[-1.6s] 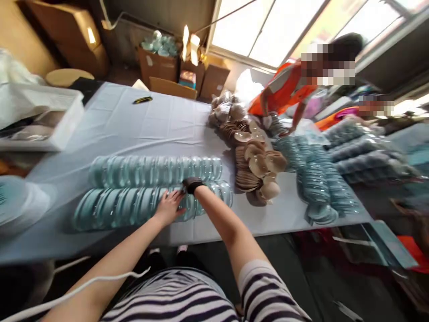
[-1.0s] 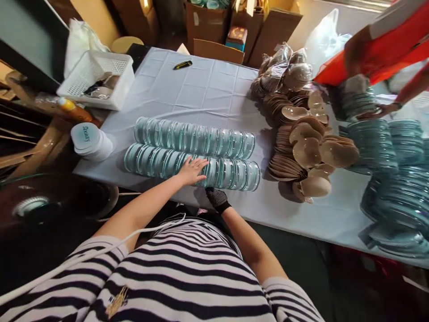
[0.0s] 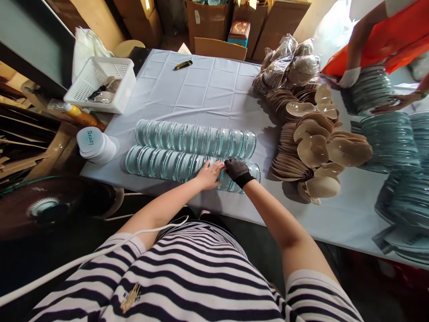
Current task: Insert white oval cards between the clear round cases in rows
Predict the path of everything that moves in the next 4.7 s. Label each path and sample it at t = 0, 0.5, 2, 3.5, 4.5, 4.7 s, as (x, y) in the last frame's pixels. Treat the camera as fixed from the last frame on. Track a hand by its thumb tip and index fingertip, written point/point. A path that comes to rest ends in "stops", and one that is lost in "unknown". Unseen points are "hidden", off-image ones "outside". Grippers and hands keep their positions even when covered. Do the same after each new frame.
bunch of white oval cards: (90, 140) (90, 140) (90, 140) (90, 140) (98, 141) (101, 142)
left hand: (220, 181)/(224, 166) (216, 178)/(224, 167) (238, 187)/(246, 173) (148, 156)/(142, 145) (112, 157)/(102, 145) (115, 159)/(106, 147)
right hand: (226, 168)/(226, 165) (218, 190)/(217, 190) (247, 165)/(246, 165) (196, 185)/(196, 183) (111, 140)/(118, 141) (113, 141)/(120, 142)

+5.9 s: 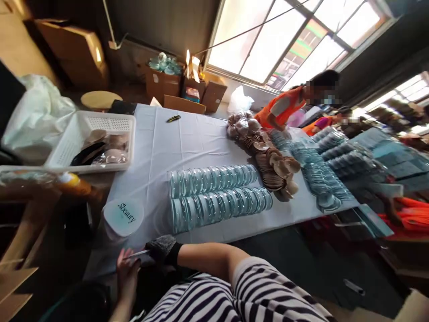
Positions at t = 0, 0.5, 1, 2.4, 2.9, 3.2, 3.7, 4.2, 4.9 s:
bunch of white oval cards: (137, 254) (192, 220) (254, 205) (303, 217) (271, 192) (262, 186) (265, 182) stops
white oval card: hidden hidden hidden hidden hidden (290, 201) (268, 207) hidden hidden
right hand: (150, 258)/(145, 252) (196, 216)/(193, 215) (255, 200)/(249, 201) (308, 208)/(288, 204) (277, 199)/(274, 190) (294, 208)/(291, 208) (272, 209)/(271, 209) (264, 209)/(259, 208) (289, 201)/(284, 201)

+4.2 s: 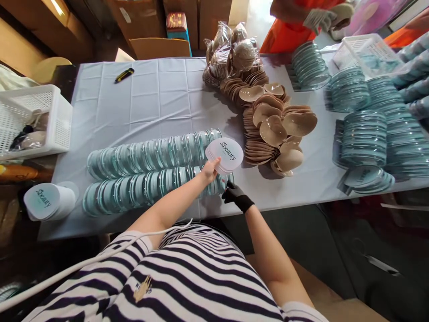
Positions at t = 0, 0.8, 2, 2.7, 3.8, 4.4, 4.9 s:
bunch of white oval cards: (225, 155) (215, 156) (213, 155) (198, 157) (201, 159) (183, 164) (181, 171)
left hand: (220, 158)/(221, 155) (216, 159)/(216, 156) (211, 158)/(210, 152) (198, 159)/(198, 157) (198, 160)/(199, 156) (185, 167)/(186, 164) (180, 175)/(183, 171)
right hand: (225, 188)/(223, 185) (247, 181)/(249, 179) (213, 190)/(211, 190) (224, 206)/(226, 203) (198, 195)/(198, 197) (198, 171)/(199, 170) (190, 184)/(198, 171)

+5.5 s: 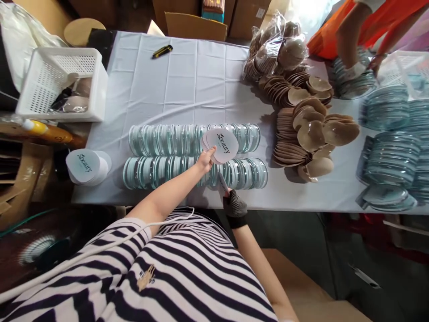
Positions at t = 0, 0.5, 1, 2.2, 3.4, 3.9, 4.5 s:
bunch of white oval cards: (221, 145) (222, 147) (223, 152) (205, 148) (193, 147) (193, 148) (192, 152)
left hand: (216, 146)/(216, 143) (216, 148)/(216, 145) (221, 153)/(221, 150) (202, 149)/(203, 145) (189, 146)/(191, 144) (189, 148)/(191, 145) (190, 153)/(191, 151)
right hand: (225, 195)/(226, 191) (221, 182)/(220, 182) (240, 166)/(245, 160) (208, 186)/(207, 187) (205, 202)/(209, 199) (199, 185)/(201, 185) (202, 162)/(213, 152)

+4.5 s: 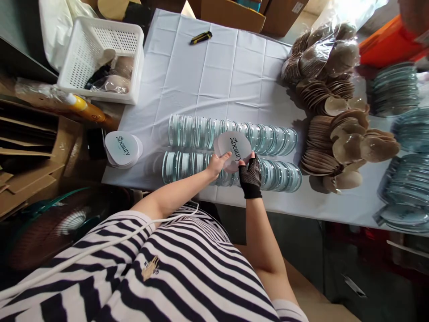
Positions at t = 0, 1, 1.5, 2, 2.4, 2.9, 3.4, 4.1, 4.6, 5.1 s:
bunch of white oval cards: (232, 150) (216, 145) (215, 146) (210, 155) (198, 143) (200, 145) (200, 144) (187, 139) stops
white oval card: hidden hidden hidden (221, 153) (207, 179) hidden hidden hidden hidden hidden
left hand: (231, 152)/(230, 149) (215, 145)/(214, 142) (215, 146)/(213, 143) (211, 153)/(211, 152) (198, 141)/(199, 142) (197, 142)/(200, 141) (199, 144)/(201, 145) (186, 138)/(188, 139) stops
right hand: (243, 163)/(252, 153) (219, 185)/(220, 185) (214, 177)/(213, 179) (224, 164)/(226, 159) (207, 190)/(210, 186) (206, 182)/(206, 182) unknown

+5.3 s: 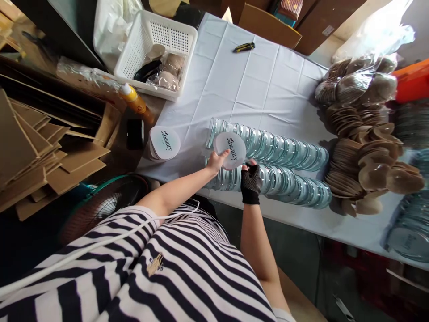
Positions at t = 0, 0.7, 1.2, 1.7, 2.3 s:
bunch of white oval cards: (230, 150) (184, 126) (162, 134) stops
white oval card: hidden (231, 200) (217, 189) hidden hidden
left hand: (230, 150)/(228, 150) (185, 127)/(178, 124) (208, 156)/(210, 146) (211, 160)/(216, 159) (209, 159)/(212, 156)
right hand: (239, 167)/(242, 163) (236, 209)/(238, 207) (218, 197)/(220, 193) (216, 182)/(216, 183) (207, 187)/(207, 186)

